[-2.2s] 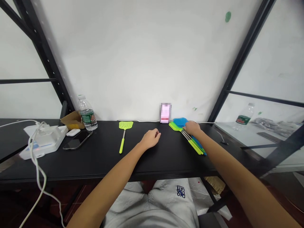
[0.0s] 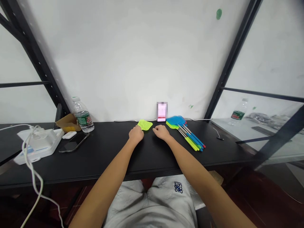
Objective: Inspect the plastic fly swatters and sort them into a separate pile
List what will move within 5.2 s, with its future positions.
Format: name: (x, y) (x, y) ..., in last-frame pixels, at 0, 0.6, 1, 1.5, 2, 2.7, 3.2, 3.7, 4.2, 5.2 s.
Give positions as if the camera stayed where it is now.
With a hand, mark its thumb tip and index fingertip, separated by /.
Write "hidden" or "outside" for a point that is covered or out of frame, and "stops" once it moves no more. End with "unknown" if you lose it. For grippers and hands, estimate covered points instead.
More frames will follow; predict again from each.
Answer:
lime green fly swatter head: (145, 125) (150, 124) (152, 124) (159, 129) (161, 131) (162, 129) (163, 126) (163, 125) (165, 126) (164, 134)
telescopic metal fly swatter rod: hidden hidden hidden hidden hidden hidden hidden hidden (153, 133) (136, 122)
left hand: (140, 131)/(139, 130) (144, 131)/(144, 133) (146, 131)/(146, 134) (153, 135)/(151, 138) (155, 136)/(152, 140) (156, 134)/(153, 140) (156, 133)/(152, 137) (158, 132)/(154, 138) (157, 132)/(153, 138) (140, 118)/(140, 123)
right hand: (154, 129)/(156, 133) (154, 129)/(156, 134) (159, 125)/(159, 129) (163, 122)/(164, 124) (164, 124)/(165, 128) (166, 121)/(166, 125) (168, 117)/(168, 121) (171, 117)/(170, 120) (172, 117)/(171, 121) (153, 127)/(154, 131)

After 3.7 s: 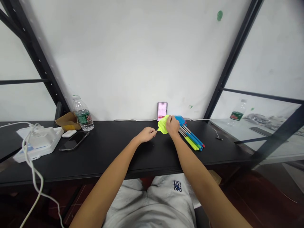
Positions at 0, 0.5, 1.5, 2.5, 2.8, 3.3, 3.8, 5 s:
lime green fly swatter head: (164, 125) (165, 126) (165, 133) stops
telescopic metal fly swatter rod: hidden (153, 132) (137, 121) (130, 126) (130, 127) (130, 128) (129, 130) (140, 123)
lime green fly swatter grip: hidden hidden (131, 144) (139, 139) (137, 137) (140, 134) (144, 131) (149, 130)
left hand: (158, 132)/(154, 137) (157, 132)/(153, 138) (141, 118)/(141, 122) (127, 118)/(132, 121) unknown
right hand: (171, 116)/(169, 120) (172, 117)/(171, 120) (153, 126)/(154, 130) (139, 141)/(142, 144) (141, 141)/(144, 143) (145, 137)/(148, 140) (147, 133)/(151, 135) (148, 129)/(151, 131)

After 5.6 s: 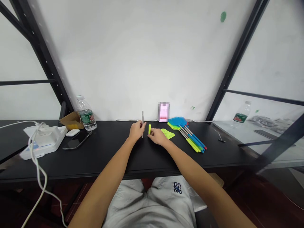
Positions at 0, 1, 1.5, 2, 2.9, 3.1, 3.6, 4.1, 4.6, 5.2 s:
lime green fly swatter head: (168, 134) (168, 134) (168, 134) (168, 134) (168, 134) (168, 134) (164, 134) (163, 135) (161, 131) (160, 120)
telescopic metal fly swatter rod: (143, 124) (138, 122) (137, 122) (137, 121) (145, 120) (144, 121) (157, 129) (157, 132) (155, 130) (151, 124)
lime green fly swatter grip: (150, 130) (149, 138) (146, 134) (146, 133) (149, 129) (149, 136) hidden hidden hidden (142, 143)
left hand: (146, 123)/(143, 127) (141, 120)/(140, 124) (138, 119)/(138, 123) (139, 119)/(139, 123) (150, 124)/(148, 129) (147, 124)/(147, 128) (157, 136)/(152, 137) (156, 139)/(153, 139) (155, 136)/(153, 136) (155, 127)/(152, 129)
right hand: (149, 135)/(150, 136) (148, 135)/(146, 134) (150, 137)/(147, 138) (150, 136)/(147, 139) (151, 133)/(148, 135) (151, 132)/(148, 133) (167, 129)/(169, 129) (165, 130)/(168, 130) (163, 125)/(166, 130) (155, 124)/(155, 125)

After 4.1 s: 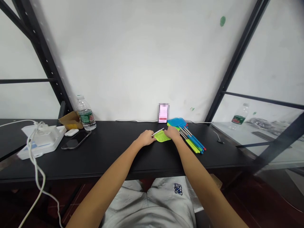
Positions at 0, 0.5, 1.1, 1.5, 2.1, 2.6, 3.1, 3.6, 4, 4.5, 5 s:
lime green fly swatter head: (162, 136) (161, 132) (160, 121) (175, 118) (173, 117) (172, 118) (170, 117) (171, 119) (171, 119) (165, 121) (163, 126)
telescopic metal fly swatter rod: (157, 132) (155, 131) (151, 125) (155, 127) (157, 127) (158, 128) (158, 128) (158, 128) (158, 128) (154, 129) (154, 132)
left hand: (156, 139)/(153, 139) (155, 136)/(152, 137) (155, 127)/(152, 130) (156, 129)/(154, 134) (156, 131)/(155, 135) (157, 131)/(155, 136) (157, 130)/(156, 136) (157, 131)/(155, 136) (157, 131)/(155, 136) (155, 130)/(154, 134) (155, 133)/(153, 137)
right hand: (164, 131)/(167, 130) (163, 126)/(165, 131) (155, 125)/(155, 126) (168, 119)/(167, 121) (166, 119)/(165, 121) (165, 120)/(165, 124) (163, 120)/(164, 123) (163, 122)/(164, 125) (164, 122)/(163, 126) (161, 123)/(162, 125) (170, 122)/(172, 122)

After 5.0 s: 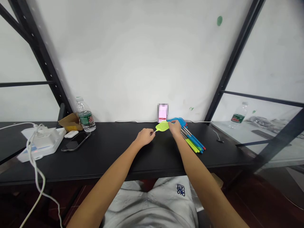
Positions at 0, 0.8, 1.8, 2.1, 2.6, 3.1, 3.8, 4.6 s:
lime green fly swatter head: (162, 127) (163, 129) (159, 120) (164, 117) (166, 120) (170, 120) (171, 119) (182, 119)
telescopic metal fly swatter rod: (153, 132) (155, 134) (151, 128) (153, 127) (152, 130) (159, 128) (157, 128) (160, 126)
left hand: (154, 133)/(153, 137) (156, 135)/(153, 140) (153, 128)/(151, 133) (154, 125)/(152, 130) (149, 122)/(151, 129) (156, 131)/(154, 134) (154, 130)/(153, 134) (150, 131)/(150, 134)
right hand: (169, 122)/(171, 122) (166, 123)/(168, 126) (164, 119)/(165, 124) (154, 126)/(153, 129) (154, 124)/(154, 130) (164, 119)/(165, 126) (160, 122)/(164, 126) (174, 119)/(176, 124)

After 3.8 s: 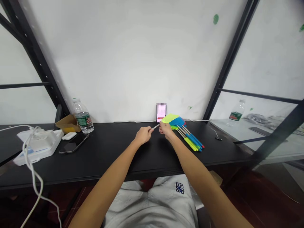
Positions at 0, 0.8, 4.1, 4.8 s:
lime green fly swatter head: (169, 118) (180, 118) (174, 110) (176, 120)
telescopic metal fly swatter rod: (155, 127) (158, 126) (176, 124) (185, 129)
lime green fly swatter grip: hidden (131, 137) (177, 134) (193, 139)
right hand: (159, 122)/(163, 126) (172, 118)/(174, 123) (173, 118)/(175, 123) (179, 125)/(184, 126)

